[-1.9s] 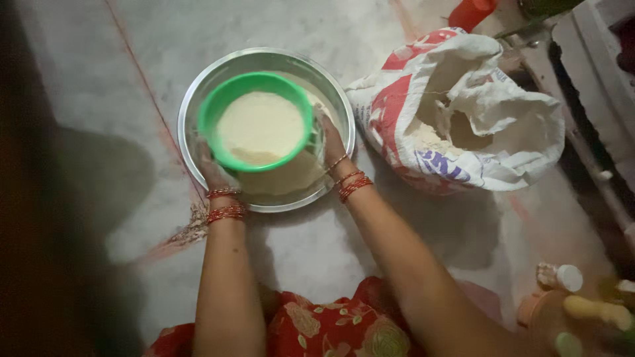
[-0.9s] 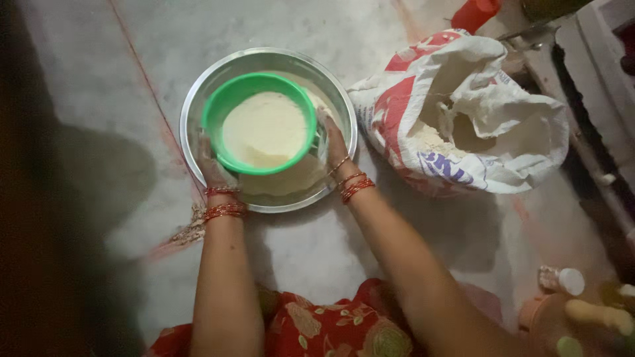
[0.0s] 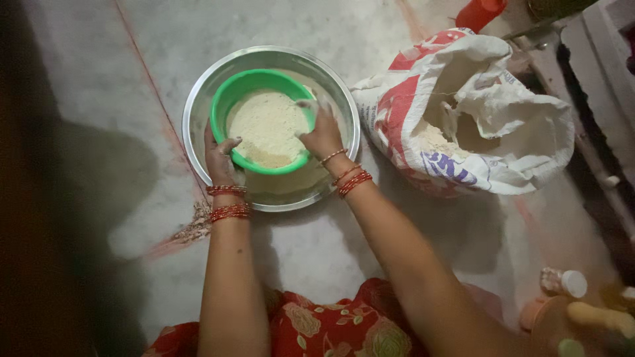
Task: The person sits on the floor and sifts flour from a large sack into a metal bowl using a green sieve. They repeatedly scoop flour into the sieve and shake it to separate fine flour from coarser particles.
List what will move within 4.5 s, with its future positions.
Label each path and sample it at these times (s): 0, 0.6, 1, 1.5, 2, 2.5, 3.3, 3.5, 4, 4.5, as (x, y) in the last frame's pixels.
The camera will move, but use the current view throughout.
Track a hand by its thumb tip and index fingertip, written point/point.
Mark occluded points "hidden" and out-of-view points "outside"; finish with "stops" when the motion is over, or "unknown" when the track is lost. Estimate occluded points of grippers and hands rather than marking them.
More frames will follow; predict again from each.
green plastic sieve: (264, 121) (265, 119) (280, 124) (256, 121) (278, 120) (262, 120) (286, 122) (262, 121) (282, 123) (264, 120)
left hand: (238, 143)/(213, 114) (215, 131)/(219, 121) (218, 131)/(230, 120) (204, 135)/(220, 122) (209, 125)/(228, 113) (205, 132)/(223, 117) (217, 131)/(233, 121) (206, 133)/(220, 120) (207, 133)/(227, 119) (204, 133)/(216, 121)
right hand: (297, 134)/(302, 106) (322, 109)/(309, 110) (334, 111)/(317, 107) (326, 108)/(310, 101) (337, 117)/(319, 110) (332, 110)/(320, 107) (338, 114)/(322, 110) (331, 115)/(321, 109) (335, 114)/(325, 108) (332, 115)/(320, 112)

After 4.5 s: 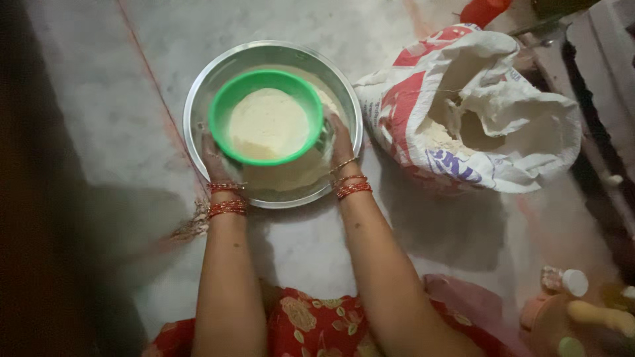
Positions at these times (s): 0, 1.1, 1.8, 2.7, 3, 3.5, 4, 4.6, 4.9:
green plastic sieve: (266, 117) (276, 117) (263, 120) (286, 119) (268, 123) (285, 100) (287, 98) (273, 111) (280, 111)
left hand: (205, 130)/(217, 117) (205, 126)/(220, 114) (209, 123)/(219, 111) (217, 125)/(230, 117) (234, 132)/(214, 107) (209, 119)/(192, 118) (213, 116)/(202, 117) (246, 133)/(223, 108) (230, 116)/(216, 110)
right hand: (334, 113)/(322, 109) (332, 112)/(323, 107) (330, 112)/(319, 108) (337, 111)/(324, 109) (316, 129)/(319, 122) (319, 129)/(330, 124) (321, 130)/(333, 124) (310, 133)/(320, 124) (320, 130)/(335, 125)

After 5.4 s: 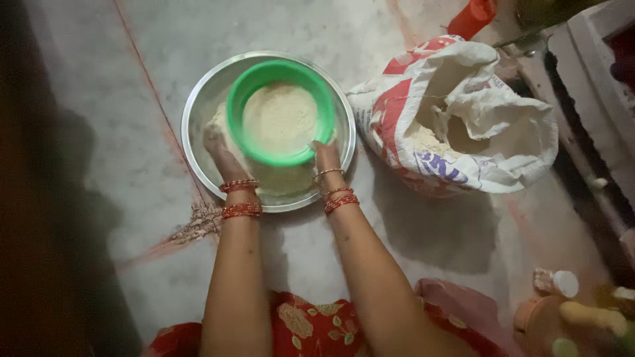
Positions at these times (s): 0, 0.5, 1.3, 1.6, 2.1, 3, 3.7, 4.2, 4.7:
left hand: (219, 129)/(213, 125) (216, 126)/(213, 120) (221, 114)/(207, 110) (211, 119)/(204, 117) (211, 119)/(216, 113) (221, 113)/(201, 117) (221, 118)/(208, 121) (218, 115)/(201, 117) (232, 124)/(206, 119)

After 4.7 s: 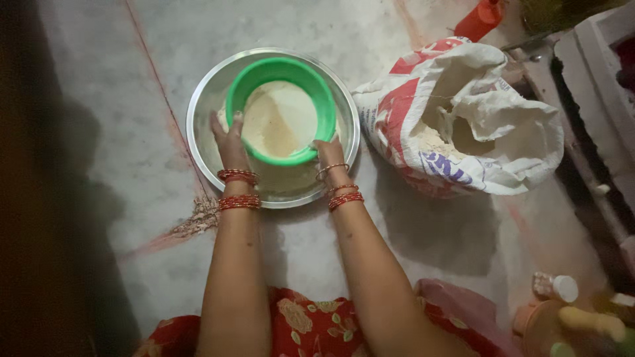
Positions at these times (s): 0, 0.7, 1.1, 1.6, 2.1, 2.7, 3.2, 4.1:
left hand: (236, 119)/(211, 114) (231, 109)/(210, 104) (249, 124)/(216, 107) (228, 110)/(211, 106) (221, 110)/(211, 110) stops
right hand: (313, 142)/(318, 135) (315, 139)/(323, 133) (311, 141)/(321, 133) (318, 141)/(330, 130) (321, 138)/(333, 127) (321, 137)/(331, 132) (323, 134)/(338, 124) (320, 136)/(335, 126)

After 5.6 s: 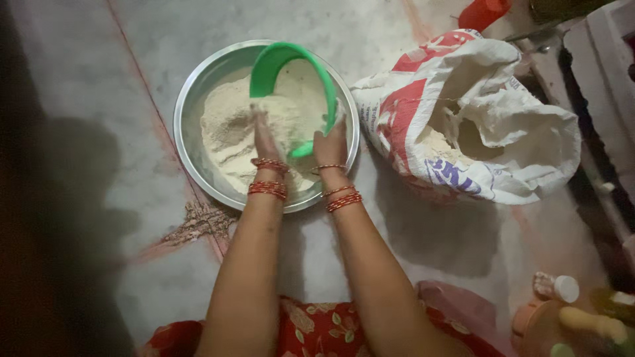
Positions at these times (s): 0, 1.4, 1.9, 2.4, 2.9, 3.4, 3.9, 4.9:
green plastic sieve: (294, 99) (285, 121) (280, 120) (278, 121) (281, 118) (285, 113) (286, 108) (288, 109)
left hand: (253, 115)/(256, 114) (243, 109)/(219, 101) (216, 122)/(212, 112) (218, 129)/(213, 123) (212, 133)/(216, 126) (212, 135)/(214, 125) (212, 132)/(216, 125) (216, 131)/(215, 124)
right hand: (320, 136)/(346, 112) (312, 147)/(317, 141) (313, 148)/(319, 137) (311, 151)/(326, 135) (313, 147)/(321, 131) (317, 146)/(332, 128) (316, 142)/(324, 131) (313, 146)/(323, 130)

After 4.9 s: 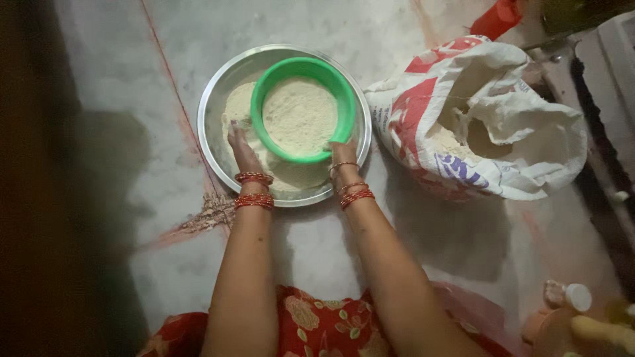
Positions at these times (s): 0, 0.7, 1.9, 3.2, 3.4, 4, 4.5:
green plastic sieve: (304, 110) (302, 114) (304, 113) (299, 119) (296, 122) (304, 111) (298, 117)

